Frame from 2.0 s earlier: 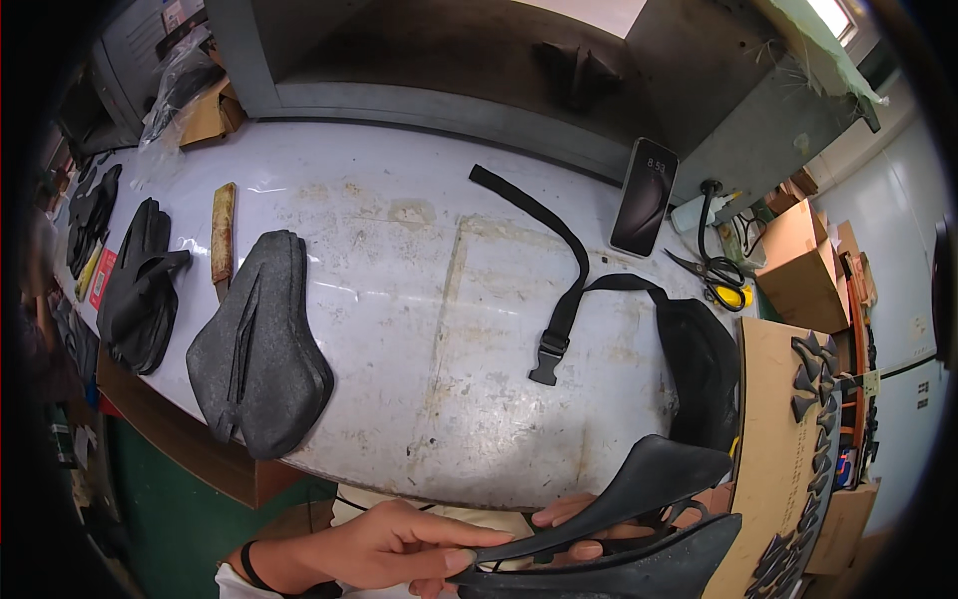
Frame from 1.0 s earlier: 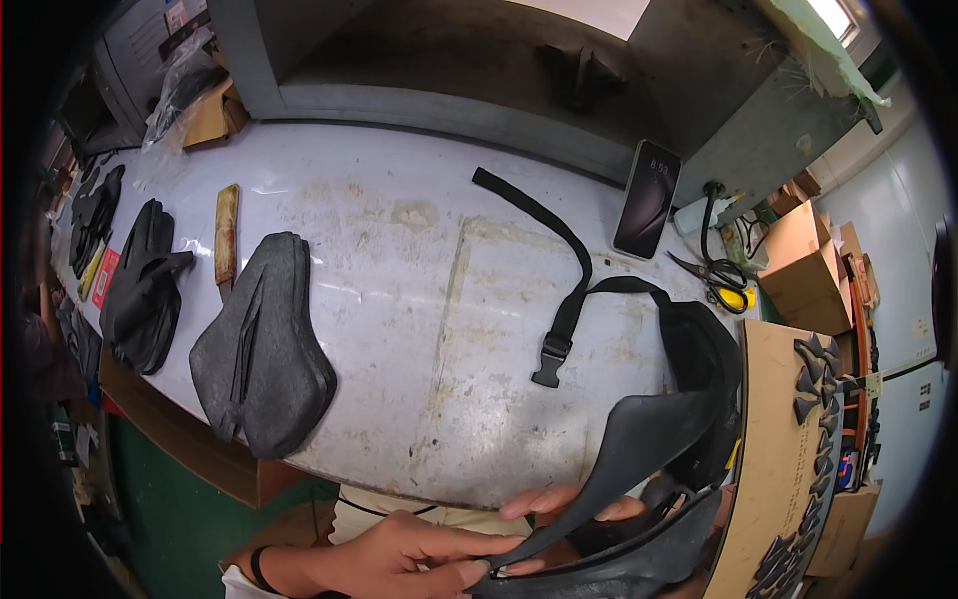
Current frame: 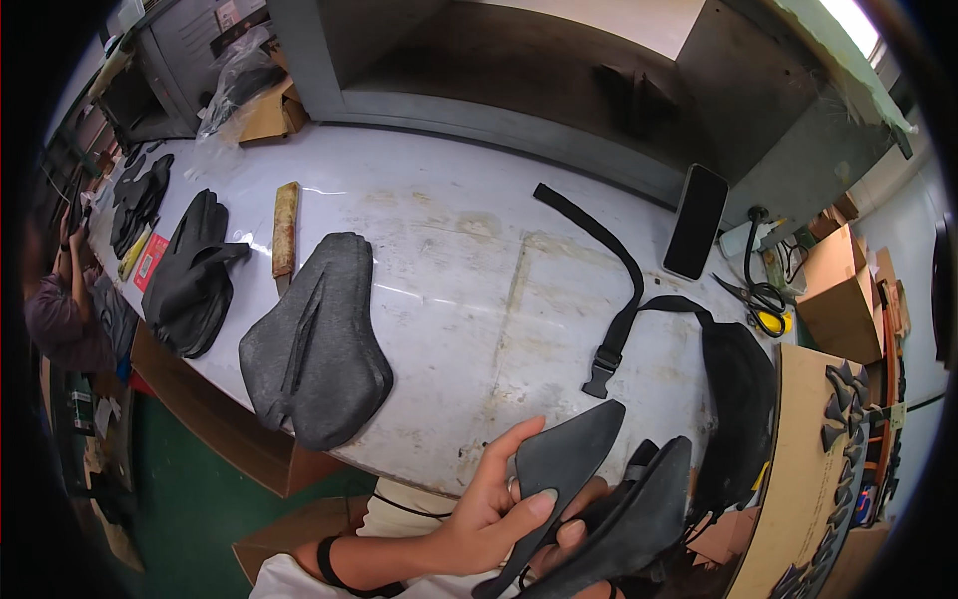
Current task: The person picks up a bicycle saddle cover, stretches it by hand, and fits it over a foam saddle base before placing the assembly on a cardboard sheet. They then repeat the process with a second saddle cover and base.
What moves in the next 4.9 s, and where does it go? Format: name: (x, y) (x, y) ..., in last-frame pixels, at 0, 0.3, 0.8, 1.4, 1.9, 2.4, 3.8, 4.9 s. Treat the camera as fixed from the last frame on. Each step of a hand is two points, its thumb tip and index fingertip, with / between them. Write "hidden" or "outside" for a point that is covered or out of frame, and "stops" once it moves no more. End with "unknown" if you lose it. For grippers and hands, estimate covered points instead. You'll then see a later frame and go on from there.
black split saddle cover with foam padding: (591, 506) (610, 506) (584, 532) (566, 551) (544, 554) (549, 587) (560, 501) (549, 548)
left hand: (545, 498)/(530, 423) (559, 506)/(548, 434) (552, 524)/(579, 455) (526, 535)/(559, 474) (530, 566)/(583, 507) (528, 575)/(572, 543) (565, 550)/(514, 426) (508, 574)/(550, 530)
right hand: (599, 516)/(559, 531) (571, 496)/(533, 512) (616, 507)/(598, 513) (578, 541)/(592, 546) (552, 572)/(564, 558) outside/(586, 583) (597, 544)/(579, 538) (537, 555)/(534, 531)

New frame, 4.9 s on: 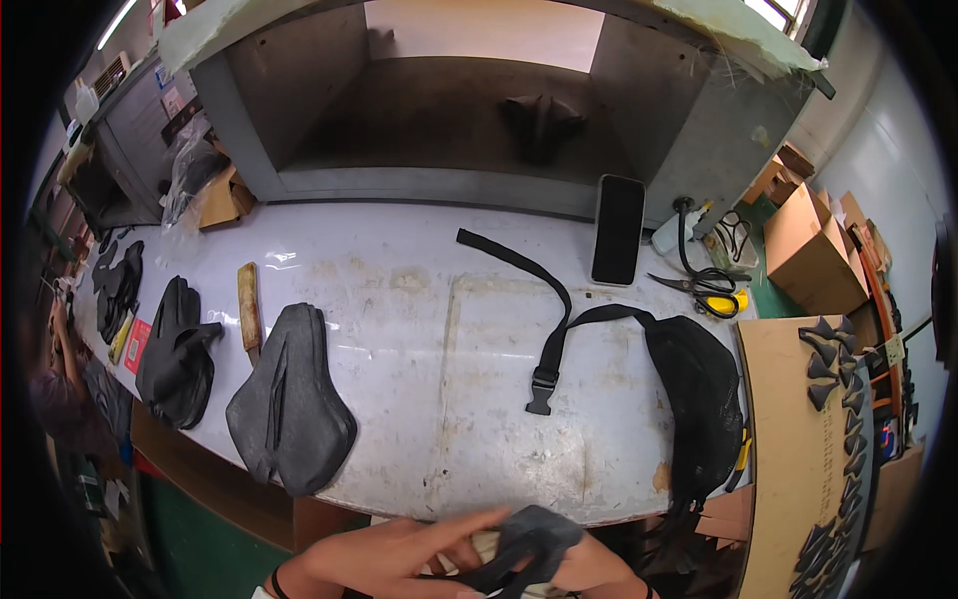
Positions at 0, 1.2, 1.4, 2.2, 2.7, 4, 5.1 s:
black split saddle cover with foam padding: (516, 557) (518, 575) (520, 572) (519, 568) (535, 566) (536, 559) (534, 522)
left hand: (477, 582)/(510, 540) (512, 582)/(543, 527) (489, 572)/(521, 524) (487, 568)/(512, 534) (490, 588)/(522, 535) (490, 581)/(521, 531) (491, 553)/(494, 495)
right hand: (510, 565)/(503, 544) (531, 535)/(542, 541) (581, 530)/(552, 553) (504, 562)/(511, 544) (535, 566)/(545, 532) (504, 569)/(493, 553) (500, 545)/(513, 462)

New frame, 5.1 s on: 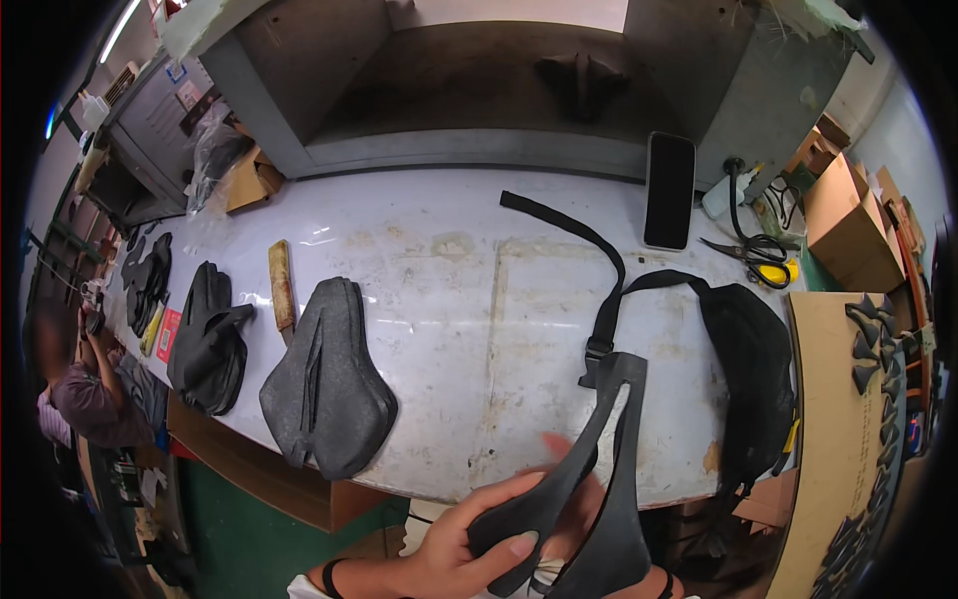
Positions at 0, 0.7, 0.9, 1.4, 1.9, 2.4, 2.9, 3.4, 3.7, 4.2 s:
black split saddle cover with foam padding: (581, 509) (529, 427) (520, 419) (513, 411) (520, 413) (563, 478) (419, 461) (458, 480) (471, 483) (469, 494)
left hand: (534, 543)/(540, 480) (515, 490)/(455, 422) (515, 488)/(452, 426) (513, 461)/(472, 404) (489, 477)/(452, 420) (506, 540)/(484, 459) (454, 482)/(459, 416) (507, 551)/(518, 460) (528, 535)/(522, 457) (515, 547)/(520, 534)
right hand: (544, 535)/(559, 442) (550, 519)/(546, 565) (556, 522)/(557, 569) (605, 572)/(570, 528) (600, 551)/(593, 500) (593, 570)/(614, 548) (553, 564)/(574, 548) (529, 499)/(540, 510) (546, 485)/(547, 502) (533, 485)/(538, 496)

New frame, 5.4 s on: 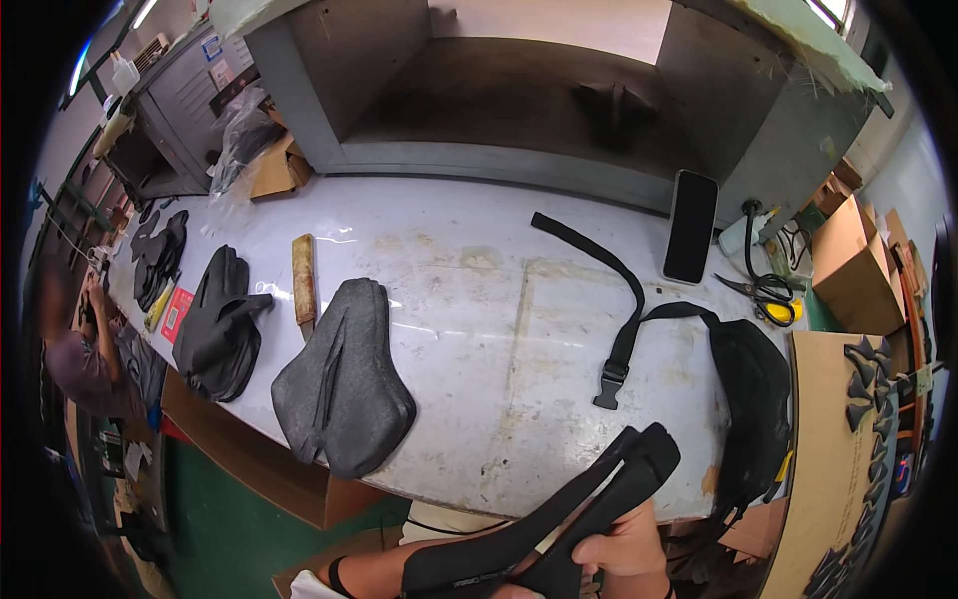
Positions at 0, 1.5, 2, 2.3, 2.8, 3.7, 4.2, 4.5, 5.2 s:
black split saddle cover with foam padding: (546, 532) (457, 520) (476, 528) (522, 535) (486, 546) (492, 547) (484, 522) (516, 491) (444, 473)
left hand: (595, 531)/(591, 531) (503, 473)/(541, 485) (511, 470)/(540, 463) (513, 490)/(532, 454) (531, 518)/(562, 466) (528, 565)/(562, 538) (455, 593)/(502, 567) (515, 570)/(568, 534) (502, 508)/(509, 486)
right hand: (586, 535)/(579, 510) (544, 514)/(555, 515) (608, 485)/(568, 500) (564, 502)/(571, 504) (561, 490)/(567, 499) (565, 479)/(545, 497) (563, 548)/(532, 553) (570, 551)/(542, 543) (540, 521)/(554, 502)

